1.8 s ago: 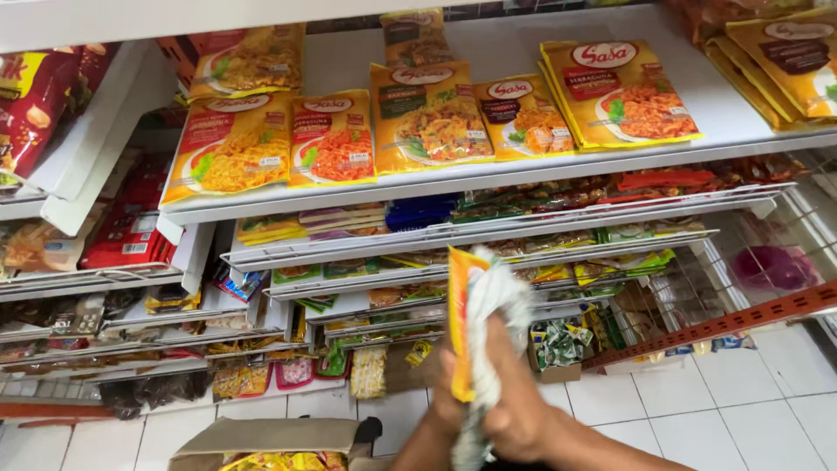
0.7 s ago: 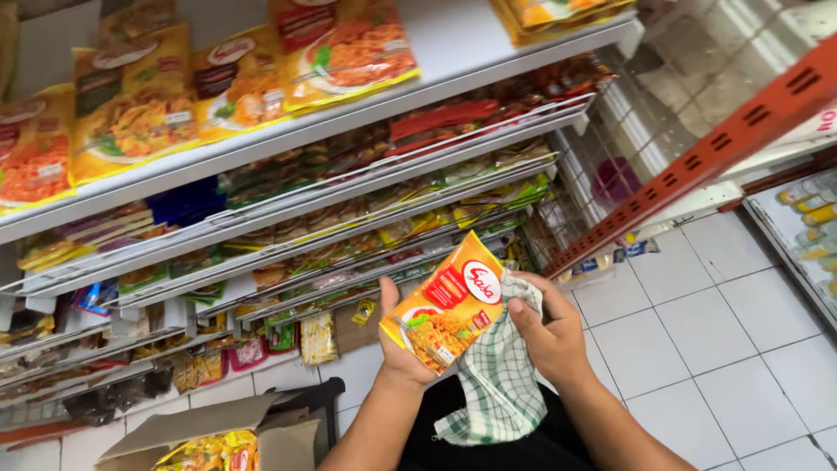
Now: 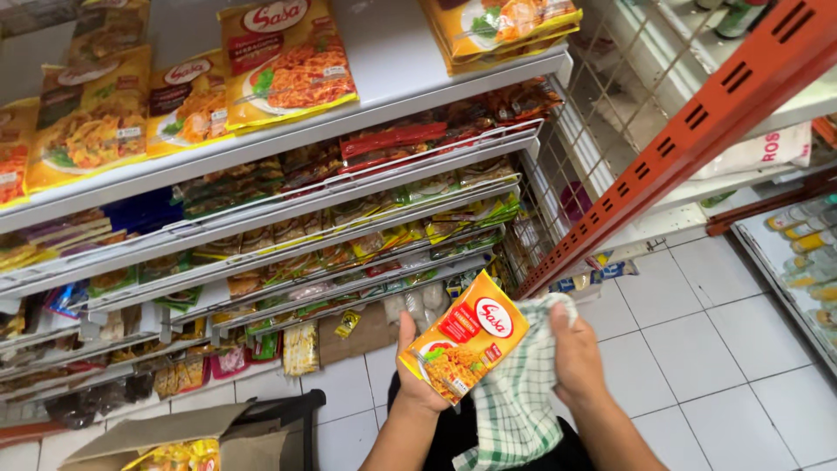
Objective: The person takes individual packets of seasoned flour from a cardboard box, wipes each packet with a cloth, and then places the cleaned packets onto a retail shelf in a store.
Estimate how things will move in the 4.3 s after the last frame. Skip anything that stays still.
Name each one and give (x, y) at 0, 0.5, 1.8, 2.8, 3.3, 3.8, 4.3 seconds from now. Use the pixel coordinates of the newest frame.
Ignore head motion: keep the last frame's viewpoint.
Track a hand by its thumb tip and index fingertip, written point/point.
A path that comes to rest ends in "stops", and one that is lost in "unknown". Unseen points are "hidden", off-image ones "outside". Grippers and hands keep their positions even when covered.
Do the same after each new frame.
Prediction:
small yellow Sasa flour packet: (466, 339) (446, 348) (479, 363) (505, 358) (526, 365) (529, 366) (509, 372)
white and green checked cloth: (518, 390) (496, 382) (517, 377) (545, 382) (567, 393) (570, 394) (549, 401)
left hand: (400, 314)/(471, 305) (395, 332)/(457, 318) (437, 327)/(493, 331) (462, 319)/(517, 329) (512, 345)/(523, 346) (515, 343)/(531, 349) (500, 355)/(509, 349)
right hand: (558, 306)/(534, 310) (483, 323)/(479, 302) (514, 334)/(506, 326) (565, 327)/(553, 315) (583, 339)/(571, 347) (583, 348)/(572, 339) (553, 338)/(535, 346)

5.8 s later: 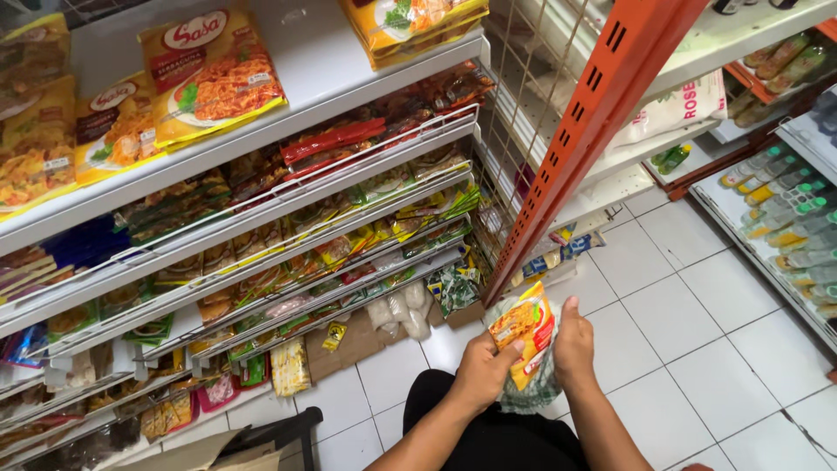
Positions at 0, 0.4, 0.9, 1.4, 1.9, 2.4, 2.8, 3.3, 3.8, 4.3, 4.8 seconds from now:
small yellow Sasa flour packet: (524, 335) (468, 306) (477, 332) (452, 364) (458, 394) (518, 429) (662, 310) (711, 294) (718, 275) (764, 230) (709, 256)
white and green checked cloth: (532, 379) (555, 308) (505, 333) (480, 346) (485, 369) (565, 406) (672, 276) (692, 258) (703, 240) (714, 211) (705, 236)
left hand: (520, 343)/(528, 330) (457, 314)/(462, 296) (479, 335)/(486, 318) (452, 351)/(460, 342) (456, 380)/(463, 369) (510, 399)/(515, 393) (657, 293)/(655, 289) (683, 277)/(687, 267) (686, 250)/(702, 254) (708, 219)/(748, 209) (672, 239)/(679, 218)
right hand: (574, 300)/(549, 324) (594, 287)/(563, 273) (505, 306)/(495, 297) (471, 328)/(461, 311) (457, 332)/(447, 332) (525, 375)/(515, 369) (647, 263)/(630, 258) (669, 247)/(652, 254) (683, 232)/(672, 241) (708, 189)/(687, 202) (686, 213)/(667, 213)

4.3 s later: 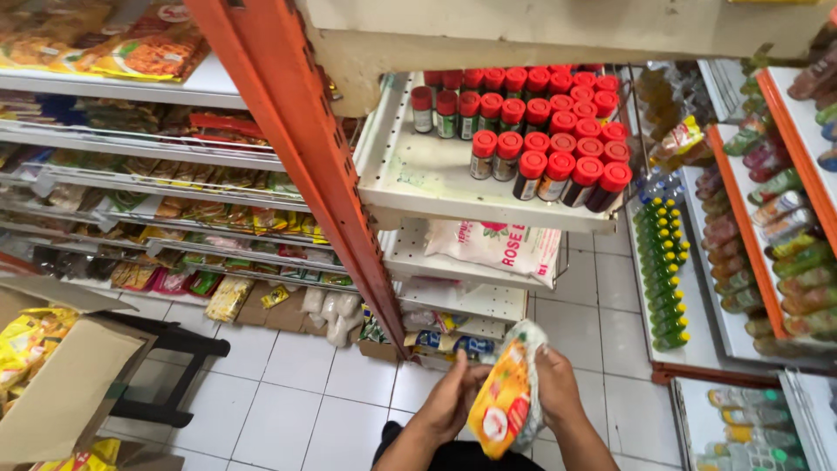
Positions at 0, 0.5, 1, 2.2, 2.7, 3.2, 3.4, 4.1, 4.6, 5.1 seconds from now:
small yellow Sasa flour packet: (504, 399) (446, 387) (256, 341) (285, 292) (286, 310) (270, 311) (270, 318) (310, 356) (395, 305) (422, 328)
white and green checked cloth: (530, 373) (488, 382) (307, 292) (310, 238) (293, 239) (281, 250) (284, 259) (347, 317) (431, 354) (462, 365)
left hand: (464, 355)/(511, 375) (425, 350)/(458, 343) (214, 312)/(277, 274) (313, 257)/(337, 282) (316, 277)/(335, 295) (304, 279)/(320, 294) (303, 285)/(320, 298) (329, 337)/(341, 355) (337, 305)/(388, 294) (425, 335)/(430, 314)
right hand: (536, 350)/(516, 350) (486, 350)/(478, 341) (275, 334)/(269, 303) (322, 247)/(320, 230) (304, 242)/(306, 238) (283, 246)/(293, 240) (289, 255)/(300, 259) (355, 309)/(365, 313) (460, 319)/(450, 320) (482, 328)/(478, 343)

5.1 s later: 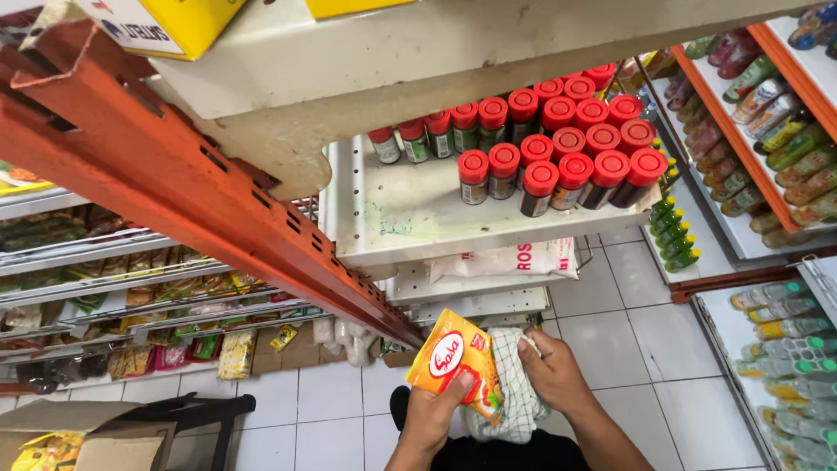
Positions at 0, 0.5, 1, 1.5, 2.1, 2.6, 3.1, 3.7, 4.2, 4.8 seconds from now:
small yellow Sasa flour packet: (460, 366) (464, 376) (497, 389) (433, 415) outside outside outside outside (260, 388) (281, 339)
white and green checked cloth: (511, 387) (511, 395) (529, 406) (471, 412) outside outside outside outside (237, 377) (287, 330)
left hand: (466, 375)/(462, 347) (468, 367)/(466, 343) (505, 384)/(510, 375) (441, 404)/(450, 391) outside outside outside outside (269, 380)/(281, 371) (288, 330)/(293, 330)
right hand: (518, 342)/(519, 358) (509, 351)/(499, 355) (531, 358)/(520, 349) (474, 379)/(463, 370) outside/(309, 453) outside outside outside (231, 362)/(234, 353) (281, 300)/(289, 299)

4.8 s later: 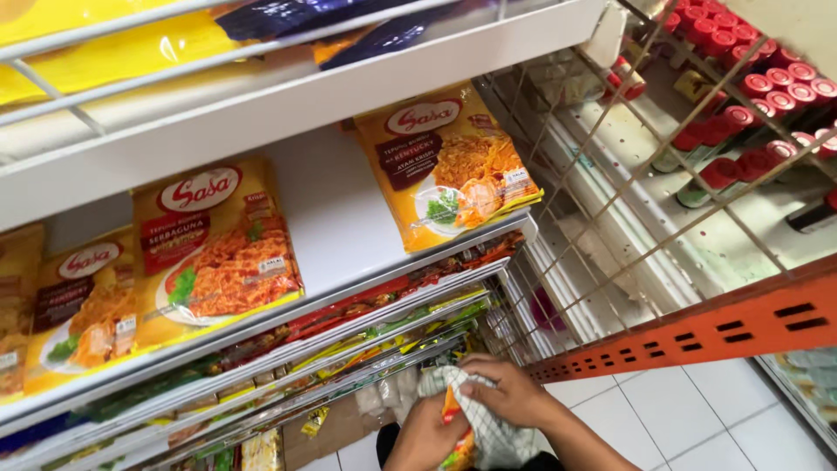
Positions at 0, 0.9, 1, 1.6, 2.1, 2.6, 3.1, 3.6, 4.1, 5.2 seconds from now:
small yellow Sasa flour packet: (456, 429) (426, 415) (428, 414) (444, 434) (464, 445) (494, 461) outside outside outside outside
white and green checked cloth: (484, 419) (458, 405) (457, 406) (473, 421) (509, 434) (531, 446) (534, 461) outside outside (669, 463)
left hand: (463, 416)/(463, 414) (446, 397)/(446, 395) (448, 403)/(448, 401) (462, 417)/(460, 416) (475, 427)/(479, 423) (500, 444)/(504, 436) (514, 464)/(509, 463) outside/(434, 457) outside outside
right hand: (463, 385)/(462, 381) (445, 360)/(454, 365) (451, 368)/(455, 369) (456, 377)/(466, 383) (478, 406)/(474, 396) (497, 416)/(500, 406) (508, 404)/(522, 414) outside/(450, 459) outside outside

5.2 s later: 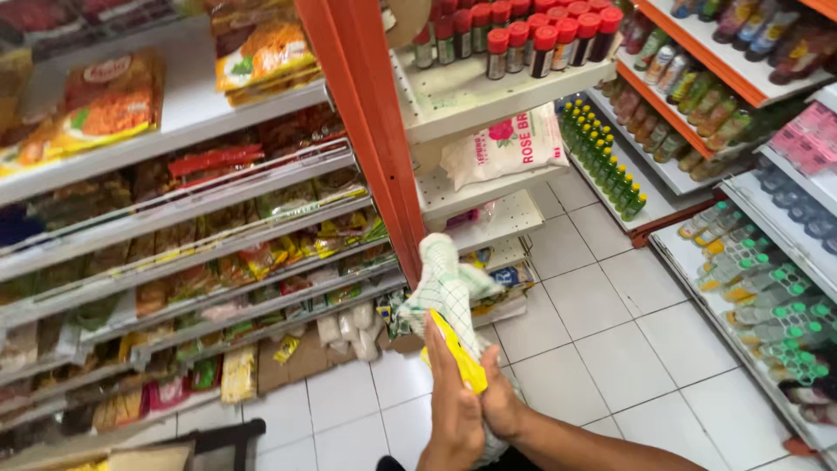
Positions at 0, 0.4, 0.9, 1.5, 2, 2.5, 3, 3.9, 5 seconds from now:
small yellow Sasa flour packet: (458, 353) (381, 396) (289, 446) outside outside outside outside (235, 331) (170, 93)
white and green checked cloth: (447, 294) (411, 355) (327, 395) outside outside outside outside (277, 408) (241, 226)
left hand: (464, 392)/(436, 321) (387, 390)/(389, 350) (295, 467)/(314, 407) outside/(178, 453) outside outside outside/(121, 449) (192, 318)/(227, 300) (220, 117)/(197, 99)
right hand: (494, 351)/(440, 325) (413, 436)/(390, 383) outside outside outside/(162, 452) outside (259, 468)/(286, 451) (279, 346)/(274, 346) (237, 147)/(233, 161)

